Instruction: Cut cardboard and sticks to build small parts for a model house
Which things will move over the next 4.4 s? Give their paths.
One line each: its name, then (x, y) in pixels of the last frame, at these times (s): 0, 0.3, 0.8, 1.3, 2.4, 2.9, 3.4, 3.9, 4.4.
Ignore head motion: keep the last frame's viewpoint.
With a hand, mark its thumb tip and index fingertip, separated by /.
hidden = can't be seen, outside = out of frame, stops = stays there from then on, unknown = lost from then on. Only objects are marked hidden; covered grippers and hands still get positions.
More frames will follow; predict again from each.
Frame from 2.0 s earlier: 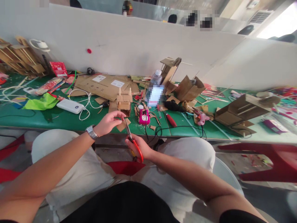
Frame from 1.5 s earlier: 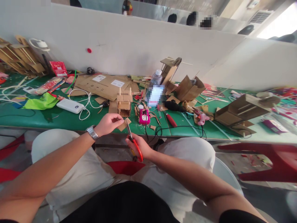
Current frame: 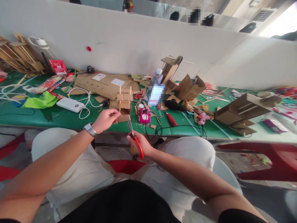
red and yellow handled scissors: (134, 139) (133, 141) (133, 139) (134, 139) (133, 140) (135, 140) (135, 139) (135, 139) (140, 133)
small cardboard piece: (123, 118) (125, 122) (126, 119) (127, 119) (129, 121) (130, 121) (130, 120) (131, 120) (138, 116)
left hand: (122, 114)/(121, 117) (124, 116)/(122, 119) (119, 111)/(120, 113) (123, 116)/(121, 121) (130, 121)/(124, 127) (130, 121)/(125, 128) (128, 119)/(125, 127) (128, 119)/(124, 127) (137, 114)/(132, 121)

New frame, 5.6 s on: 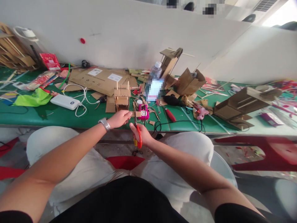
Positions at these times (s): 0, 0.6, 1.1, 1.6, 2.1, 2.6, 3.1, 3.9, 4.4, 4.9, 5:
red and yellow handled scissors: (137, 131) (137, 131) (137, 129) (165, 110) (158, 112) (155, 113) stops
small cardboard piece: (134, 114) (133, 115) (129, 113) (123, 111) (123, 113) (123, 113) (125, 115) (127, 112) stops
left hand: (134, 113)/(128, 120) (134, 114)/(128, 121) (130, 112)/(125, 120) (123, 109)/(125, 116) (124, 111)/(126, 117) (124, 111)/(126, 117) (127, 114)/(123, 120) (129, 117)/(128, 111) (129, 117)/(128, 109) stops
right hand: (129, 123)/(134, 131) (128, 122)/(132, 131) (128, 123)/(132, 129) (152, 107)/(157, 108) (155, 113)/(157, 108) (172, 97)/(172, 99) (170, 100)/(167, 104) (173, 109)/(173, 108) (155, 113)/(156, 110) stops

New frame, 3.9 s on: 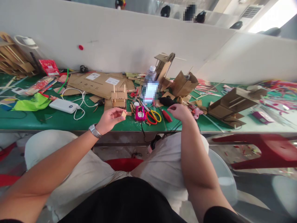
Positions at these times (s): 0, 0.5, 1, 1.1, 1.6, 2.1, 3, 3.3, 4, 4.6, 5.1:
red and yellow handled scissors: (151, 115) (150, 114) (150, 113) (150, 112) (157, 106) (163, 108) (146, 118) (141, 126) (138, 127) stops
small cardboard piece: (124, 114) (123, 114) (124, 113) (124, 112) (120, 108) (120, 109) (117, 105) (118, 106) (120, 108) stops
left hand: (126, 118)/(125, 112) (126, 118)/(125, 111) (126, 119)/(125, 111) (125, 118)/(124, 110) (123, 112)/(120, 106) (123, 113)/(121, 106) (120, 109)/(117, 102) (121, 110)/(118, 103) (122, 112)/(120, 105) (121, 111)/(120, 105) (121, 110)/(119, 107)
right hand: (168, 109)/(169, 109) (152, 115)/(153, 111) (150, 116)/(152, 109) (151, 115)/(152, 109) (159, 107)/(154, 102) (169, 96)/(154, 101) (148, 112)/(142, 120) (141, 118)/(135, 130) (138, 117)/(134, 130) (136, 117)/(133, 130) (135, 117)/(132, 130)

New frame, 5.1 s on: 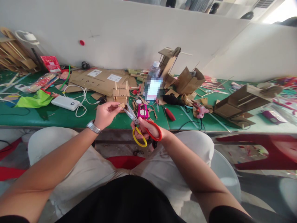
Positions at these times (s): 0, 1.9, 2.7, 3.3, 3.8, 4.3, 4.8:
red and yellow handled scissors: (140, 126) (137, 126) (137, 127) (137, 127) (137, 128) (135, 127) (133, 127)
right hand: (137, 115)/(134, 128) (129, 125)/(136, 130) unknown

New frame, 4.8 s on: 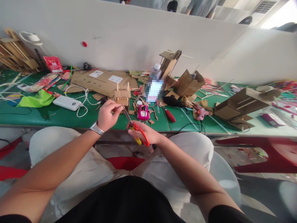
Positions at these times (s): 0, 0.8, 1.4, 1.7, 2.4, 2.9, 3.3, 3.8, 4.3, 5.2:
red and yellow handled scissors: (134, 128) (136, 131) (137, 129) (137, 129) (138, 129) (138, 129) (140, 129) (136, 130) (136, 131) (171, 109)
left hand: (122, 107)/(122, 107) (117, 103)/(116, 104) (123, 107)/(120, 106) (124, 109)/(121, 106) (124, 109)/(123, 107) (124, 110)/(123, 107) (124, 110)/(124, 108) (124, 110)/(125, 108) (119, 105)/(118, 105) (123, 108)/(123, 108)
right hand: (127, 132)/(129, 131) (132, 125)/(128, 134) (133, 122)/(129, 131) (134, 121)/(129, 131) (136, 118)/(129, 130) (136, 118)/(128, 131) (137, 117)/(129, 130) (131, 124)/(129, 133) (131, 124)/(128, 136) (168, 108)/(171, 102)

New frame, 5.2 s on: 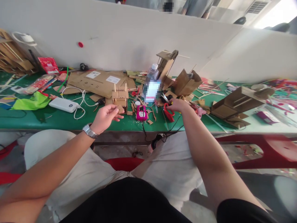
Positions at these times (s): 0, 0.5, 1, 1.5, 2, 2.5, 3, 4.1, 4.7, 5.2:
small cardboard piece: (121, 110) (123, 112) (126, 116) (137, 135) (132, 125) (131, 121) (130, 121) (128, 119) (122, 112) (121, 110)
thin pointed stick: hidden hidden (167, 99) (141, 103) (136, 120) (139, 118) (136, 122) (134, 124) (171, 101) hidden
left hand: (120, 109)/(120, 109) (123, 111)/(123, 112) (127, 116)/(125, 117) (137, 136)/(138, 135) (131, 125)/(132, 124) (130, 121)/(129, 120) (130, 122)/(129, 120) (129, 120)/(127, 119) (123, 113)/(122, 112) (120, 111)/(116, 106)
right hand: (166, 108)/(169, 102) (167, 102)/(174, 101) (167, 94)/(165, 97) (143, 103)/(141, 111) (133, 121)/(132, 122) (136, 119)/(136, 119) (133, 122)/(133, 123) (129, 124)/(125, 120) (170, 102)/(168, 101) (168, 113)/(169, 104)

